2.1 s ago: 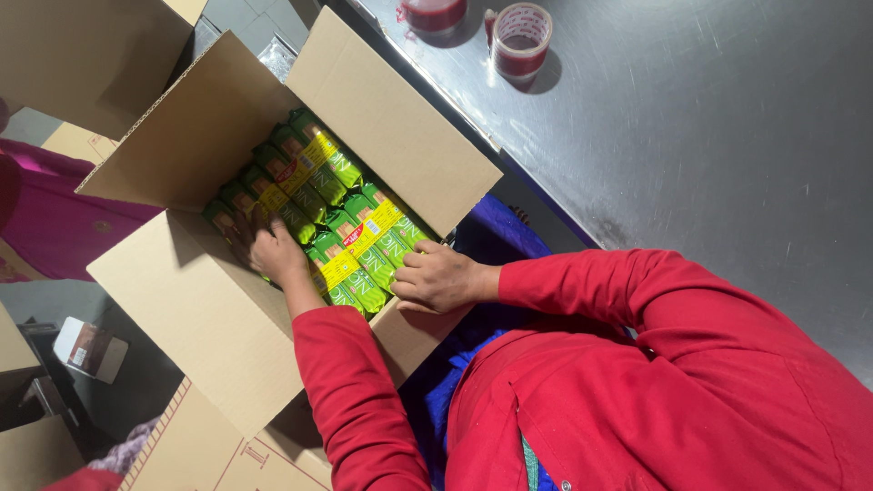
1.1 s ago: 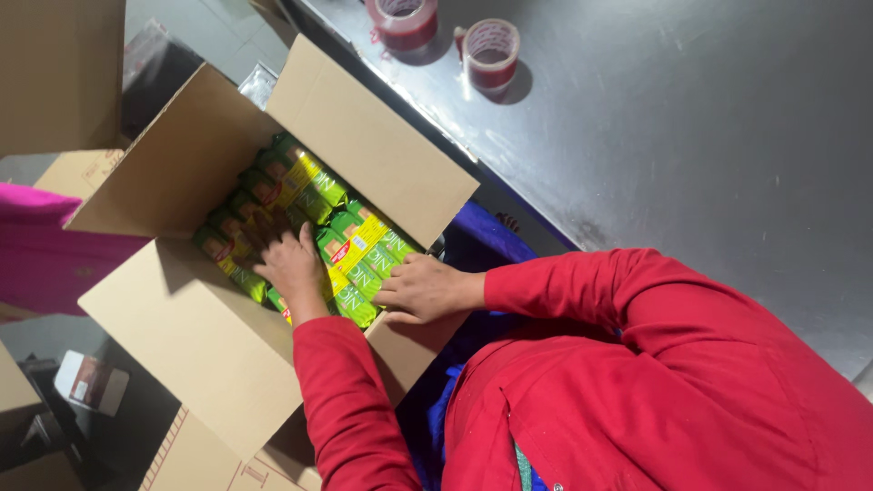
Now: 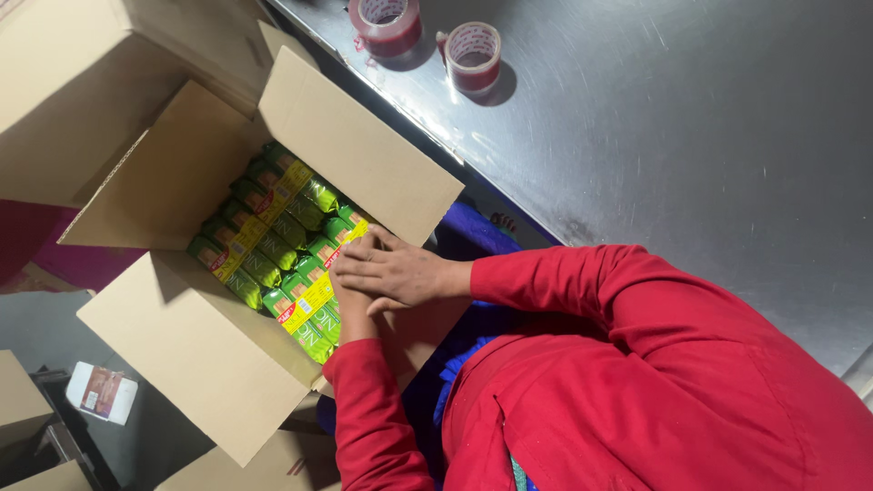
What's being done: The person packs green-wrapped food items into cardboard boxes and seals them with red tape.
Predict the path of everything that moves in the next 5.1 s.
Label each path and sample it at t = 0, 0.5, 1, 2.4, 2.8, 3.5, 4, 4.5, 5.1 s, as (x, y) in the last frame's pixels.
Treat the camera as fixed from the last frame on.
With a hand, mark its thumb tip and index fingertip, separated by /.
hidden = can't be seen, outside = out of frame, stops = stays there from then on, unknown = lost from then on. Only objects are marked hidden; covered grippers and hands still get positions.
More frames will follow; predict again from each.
left hand: (379, 237)/(372, 244) (270, 241)/(247, 245) (267, 255)/(264, 271) (268, 248)/(265, 274) stops
right hand: (368, 315)/(341, 277) (378, 331)/(367, 305) (381, 334)/(383, 309) (382, 332)/(388, 308) stops

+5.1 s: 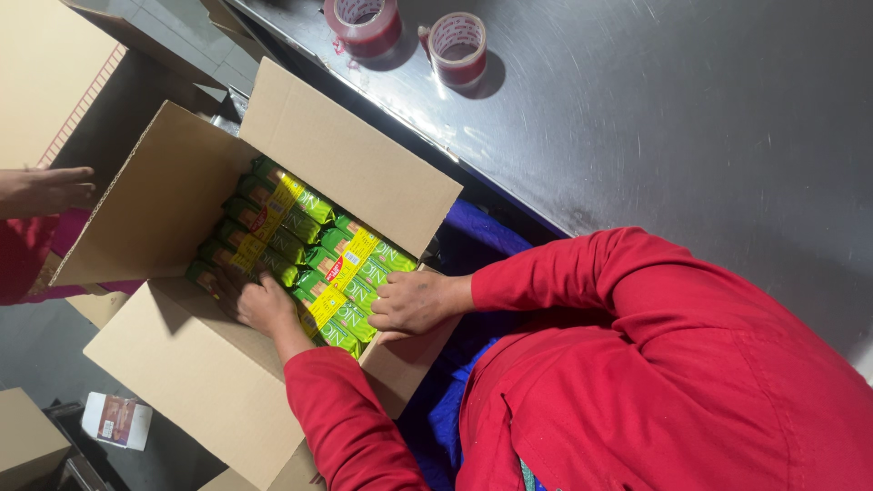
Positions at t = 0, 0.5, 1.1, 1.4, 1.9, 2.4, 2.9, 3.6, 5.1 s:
left hand: (264, 266)/(264, 292) (263, 265)/(263, 293) (261, 264)/(238, 274) (259, 261)/(222, 262) (262, 263)/(262, 291) (261, 263)/(261, 290) (260, 261)/(263, 291) (263, 264)/(264, 291) (279, 262)/(236, 258)

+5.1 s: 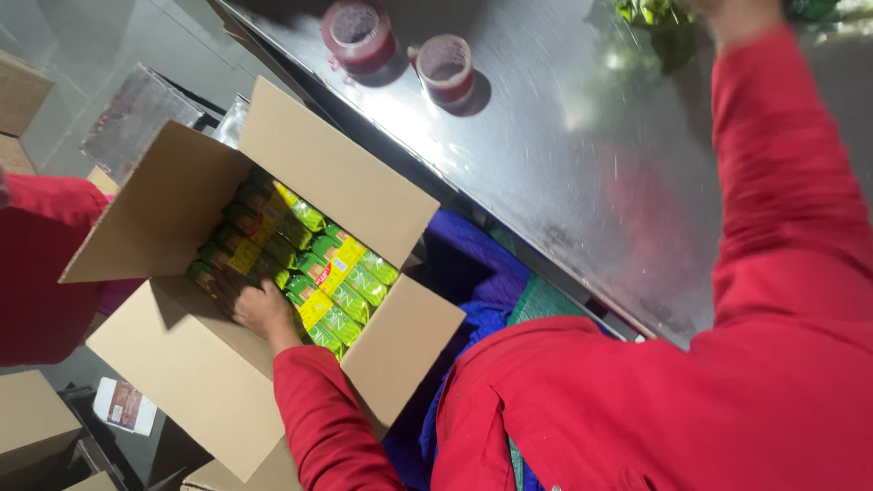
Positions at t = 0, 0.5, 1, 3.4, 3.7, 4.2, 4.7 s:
green biscuit multipack with yellow band: hidden hidden hidden (669, 21) (566, 159) (541, 192) (546, 177)
green biscuit multipack with yellow band: hidden hidden hidden hidden (665, 25) (634, 49) (625, 131)
left hand: (262, 268)/(219, 264) (269, 260)/(236, 259) (528, 176)/(485, 139) (421, 300)/(402, 274) (511, 279)/(505, 242) (561, 230)/(553, 205) (536, 197)/(490, 152)

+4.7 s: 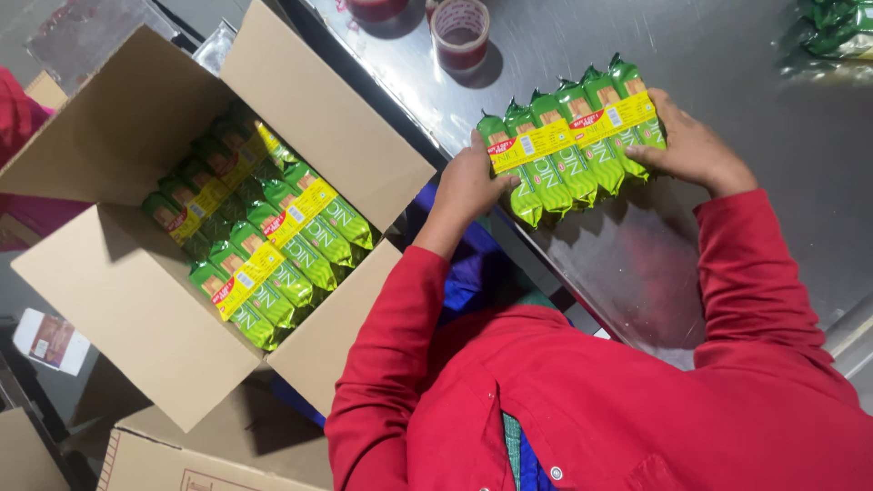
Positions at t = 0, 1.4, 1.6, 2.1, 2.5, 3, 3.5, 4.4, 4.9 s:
cardboard box: (225, 218) (225, 218) (225, 218) (216, 255) (233, 250) (225, 223) (236, 234) (252, 220) (235, 228)
green biscuit multipack with yellow band: (532, 157) outside outside outside outside outside outside hidden hidden
green biscuit multipack with yellow band: (611, 125) (26, 257) (24, 223) outside outside outside outside hidden hidden
left hand: (515, 183)/(474, 130) (168, 218)/(100, 202) (185, 215)/(154, 222) (189, 228)/(176, 222) (240, 381)/(233, 385) (282, 299)/(247, 286) (282, 369)/(246, 368) (344, 277)/(275, 245) (330, 286)/(300, 252)
right hand: (621, 155)/(644, 92) (194, 205)/(150, 171) (195, 215)/(173, 184) (96, 192)/(40, 140) (207, 230)/(195, 210) (191, 213)/(203, 189) (232, 239)/(210, 210) (295, 260)/(273, 212) (348, 104)/(343, 54)

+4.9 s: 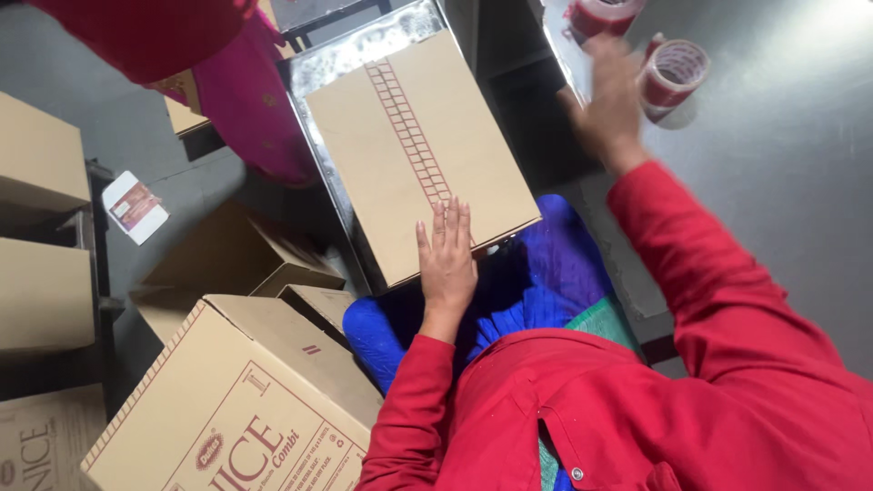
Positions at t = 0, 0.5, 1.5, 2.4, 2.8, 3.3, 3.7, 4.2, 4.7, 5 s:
cardboard box: (423, 157) (428, 154) (420, 143) (420, 143) (420, 143) (408, 139) (410, 128) (411, 123) (416, 131) (421, 132)
thin red tape roll: (672, 74) (462, 115) (438, 158) (417, 165) (419, 163) (348, 32) (359, 12) (361, 31) (436, 170) (478, 255)
left hand: (466, 246)/(463, 203) (469, 248)/(462, 212) (440, 127)/(432, 125) (423, 147)/(405, 130) (412, 123)/(404, 124) (359, 28)/(349, 31) (347, 87)/(345, 84) (354, 144)/(358, 126) (425, 228)/(419, 207) (427, 227)/(413, 202)
right hand: (567, 100)/(591, 56) (476, 113)/(473, 103) (434, 177)/(439, 159) (429, 182)/(436, 164) (419, 176)/(420, 160) (380, 117)/(385, 94) (382, 100)/(393, 86) (384, 79)/(392, 67) (445, 156)/(450, 156) (482, 239)/(479, 245)

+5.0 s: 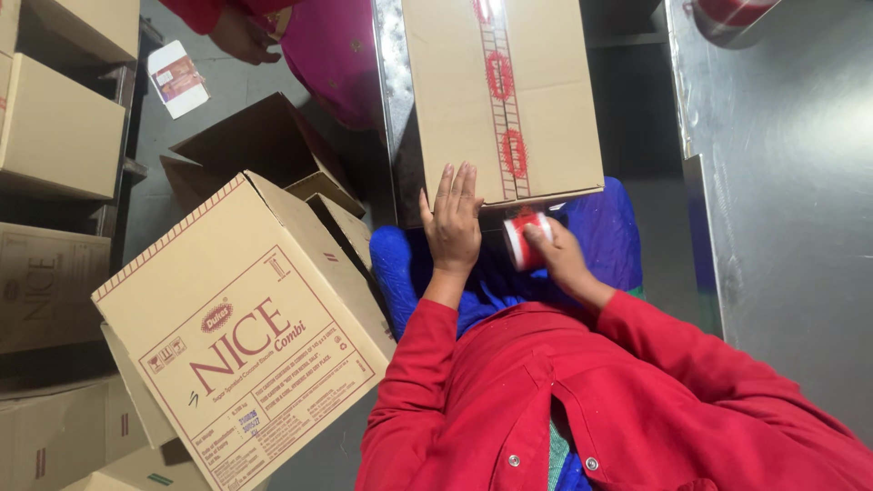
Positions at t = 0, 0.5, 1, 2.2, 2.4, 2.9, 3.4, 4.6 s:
cardboard box: (505, 95) (498, 92) (498, 92) (498, 92) (498, 92) (498, 92) (498, 92) (479, 101)
thin red tape roll: (528, 240) (535, 249) (518, 246) (511, 246) (523, 236) (561, 217) (558, 219) (764, 156)
left hand: (480, 198)/(473, 168) (526, 241)/(538, 225) (519, 240)/(488, 224) (504, 255)/(502, 251) (511, 250)/(511, 247) (506, 212)/(502, 211) (501, 214)/(507, 192) (501, 260)/(503, 253)
right hand: (528, 223)/(521, 228) (525, 273)/(525, 253) (544, 251)/(554, 245) (507, 224)/(504, 222) (528, 230)/(527, 223) (533, 253)/(542, 216) (534, 261)/(541, 250) (498, 193)/(489, 176)

